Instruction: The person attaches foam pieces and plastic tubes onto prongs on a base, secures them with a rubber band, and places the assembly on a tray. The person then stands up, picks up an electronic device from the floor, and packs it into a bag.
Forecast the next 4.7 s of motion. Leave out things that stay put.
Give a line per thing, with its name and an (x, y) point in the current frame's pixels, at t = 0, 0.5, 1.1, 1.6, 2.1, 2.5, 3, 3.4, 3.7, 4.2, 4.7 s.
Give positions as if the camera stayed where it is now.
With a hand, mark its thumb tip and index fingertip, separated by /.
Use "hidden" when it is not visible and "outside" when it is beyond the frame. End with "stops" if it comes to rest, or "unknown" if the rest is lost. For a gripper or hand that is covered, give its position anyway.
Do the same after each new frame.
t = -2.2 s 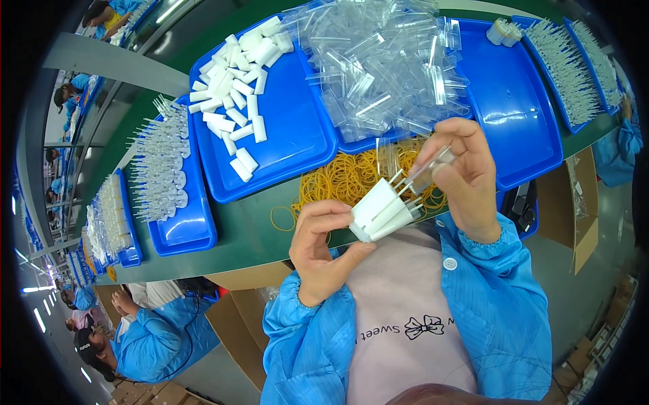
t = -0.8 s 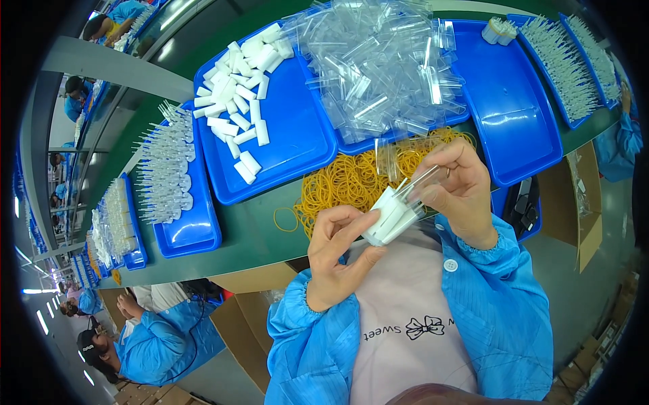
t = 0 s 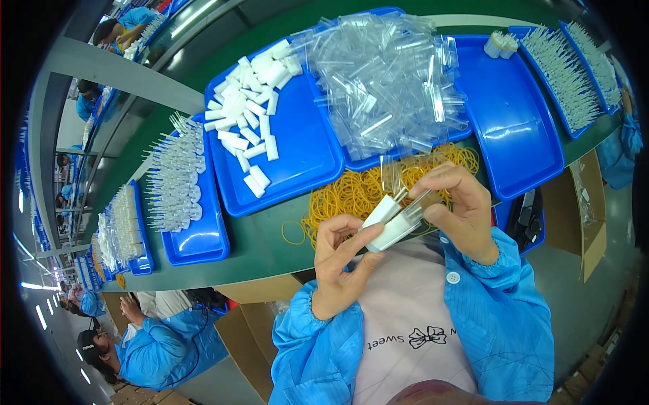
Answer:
pronged base with white foam pieces: (388, 224) (383, 218) (386, 228) (332, 207) (332, 206) (337, 208) (353, 213) (377, 220) (377, 222) (382, 228) (385, 223)
clear plastic tube: (388, 173) (388, 173) (388, 173) hidden hidden hidden (421, 168) (421, 181) (424, 183) (428, 182) (413, 199)
left hand: (384, 256)/(379, 228) (367, 242)/(349, 207) (378, 256)/(362, 227) (317, 230)/(305, 206) (312, 232)/(305, 206) (316, 235)/(308, 206) (341, 238)/(319, 212) (371, 251)/(348, 230) (370, 252)/(348, 235) (375, 258)/(352, 240) (375, 254)/(367, 225)
right hand: (422, 214)/(425, 189) (428, 205)/(432, 189) (406, 237)/(414, 225) (401, 188)/(377, 179) (411, 182)/(394, 170) (414, 177)/(402, 160) (426, 171)/(423, 147) (418, 190)/(419, 148) (418, 194)/(430, 149) (431, 185)/(442, 140) (414, 206)/(424, 170)

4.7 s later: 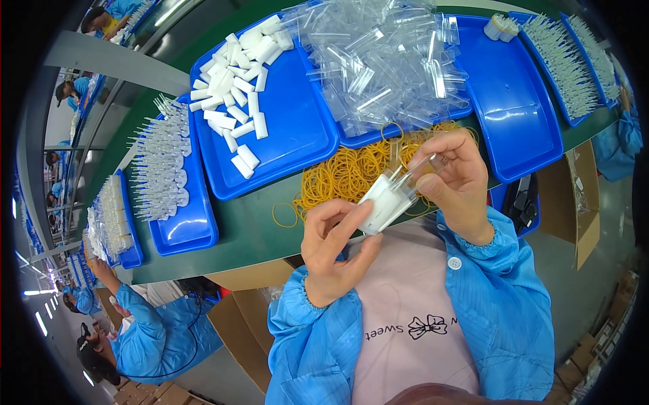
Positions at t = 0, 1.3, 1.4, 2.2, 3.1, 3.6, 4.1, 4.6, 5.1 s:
pronged base with white foam pieces: (384, 204) (371, 196) (371, 192) (383, 218) (340, 184) (360, 191) (379, 203) (379, 206) (388, 204)
clear plastic tube: (396, 154) (396, 154) (396, 154) (396, 154) (396, 155) (414, 136) (436, 163) (425, 180) (417, 181)
left hand: (373, 237)/(366, 205) (348, 217)/(331, 181) (349, 212)/(330, 175) (374, 247)/(354, 212) (321, 213)/(307, 182) (342, 220)/(324, 188) (370, 236)/(348, 211) (369, 235)/(347, 213) (374, 238)/(375, 210)
right hand: (417, 184)/(427, 147) (417, 181)/(418, 165) (416, 181)/(418, 167) (408, 235)/(413, 222) (401, 169)/(394, 161) (412, 152)/(423, 131) (451, 159)/(433, 148) (430, 181)/(428, 160) (430, 181)/(426, 155)

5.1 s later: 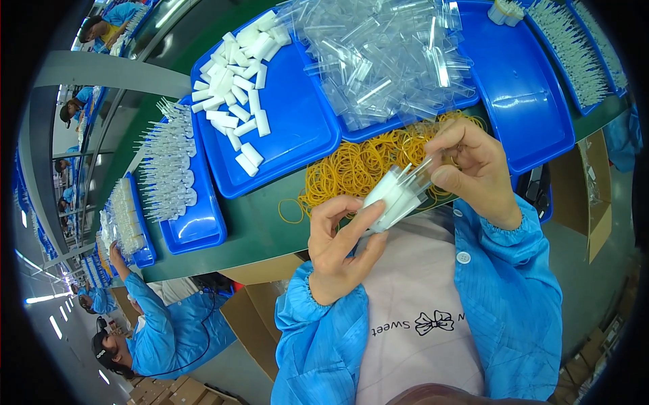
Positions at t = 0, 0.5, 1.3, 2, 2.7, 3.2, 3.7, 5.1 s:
pronged base with white foam pieces: (391, 198) (391, 202) (396, 202) (382, 222) (224, 268) (279, 253) (252, 256) (522, 28)
yellow rubber band: (291, 210) (291, 210) (291, 210) (291, 210) hidden hidden (254, 244) hidden
left hand: (379, 233)/(377, 206) (380, 232)/(382, 206) (407, 223)/(406, 180) (366, 201)/(398, 178) (207, 269)/(207, 256) (303, 254)/(265, 219) (276, 268)/(253, 248) (260, 189)/(253, 179)
right hand: (434, 175)/(429, 148) (425, 181)/(418, 155) (398, 247)/(377, 164) (377, 249)/(350, 217) (292, 206)/(286, 197) (254, 233)/(253, 223) (297, 282)/(279, 279) (526, 30)/(523, 11)

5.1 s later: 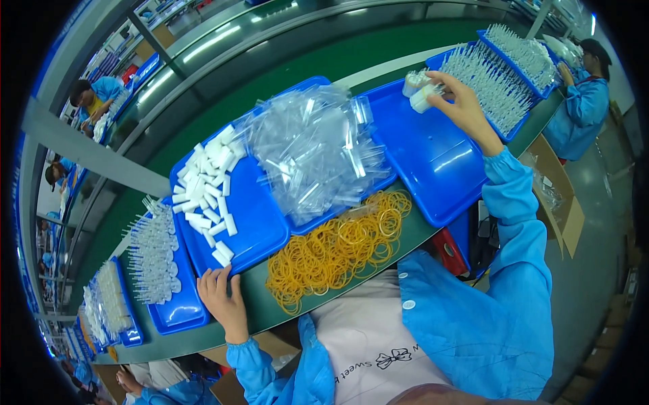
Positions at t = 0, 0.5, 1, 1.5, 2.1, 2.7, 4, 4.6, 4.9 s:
pronged base with white foam pieces: (425, 97) (396, 92) stops
pile of white foam pieces: (208, 182) (208, 182) (208, 182) (208, 184) (226, 206) (233, 196) (221, 204) stops
left hand: (235, 278)/(228, 269) (232, 277)/(227, 271) (212, 290)/(195, 282) (213, 301)/(199, 293) (216, 296)/(202, 289) (217, 295)/(200, 288) (213, 298)/(199, 291) stops
right hand: (429, 97)/(425, 79) (401, 91)/(393, 76) (365, 74)/(350, 54) (192, 162)/(183, 156) (205, 162)/(203, 160) (265, 134)/(243, 129) (335, 185)/(281, 176) (405, 208)/(384, 181) (430, 209)/(422, 179)

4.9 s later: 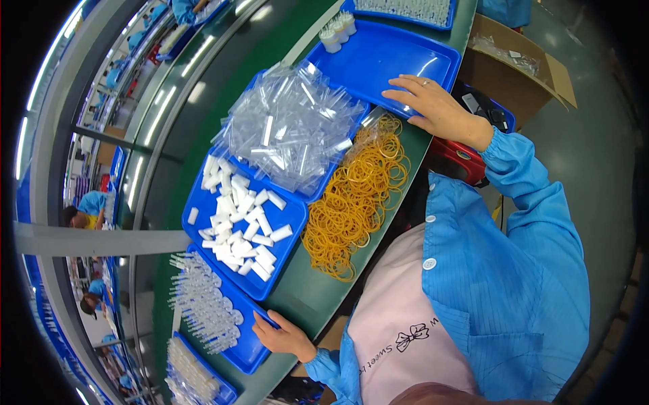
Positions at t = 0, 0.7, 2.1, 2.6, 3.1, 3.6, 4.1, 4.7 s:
left hand: (269, 314)/(256, 315) (307, 320)/(281, 321) (327, 296)/(304, 308) (327, 296)/(303, 307) (324, 290)/(300, 301) (317, 280)/(293, 293) (508, 305)/(498, 306) (572, 317)/(573, 314)
right hand: (414, 118)/(387, 95) (430, 63)/(426, 47) (450, 47)/(443, 54) (446, 48)/(441, 55) (443, 47)/(440, 53) (433, 35)/(433, 42) (481, 138)/(476, 141) (469, 350)/(470, 345)

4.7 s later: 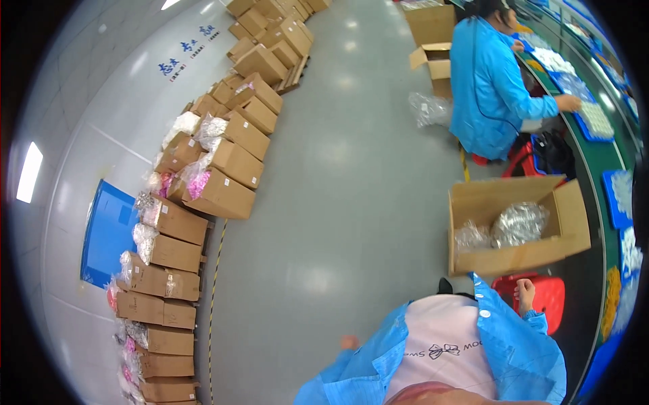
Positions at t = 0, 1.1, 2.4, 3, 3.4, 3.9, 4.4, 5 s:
black electronic device with yellow label: hidden hidden (348, 223) (348, 223) (339, 223) (324, 235) stops
right hand: (519, 280)/(517, 283) (434, 185)/(435, 190) (335, 242)/(327, 247) (343, 218)/(336, 211) (351, 213)/(342, 209) (337, 225)/(326, 224) (331, 231)/(323, 227) (324, 230)/(332, 229)

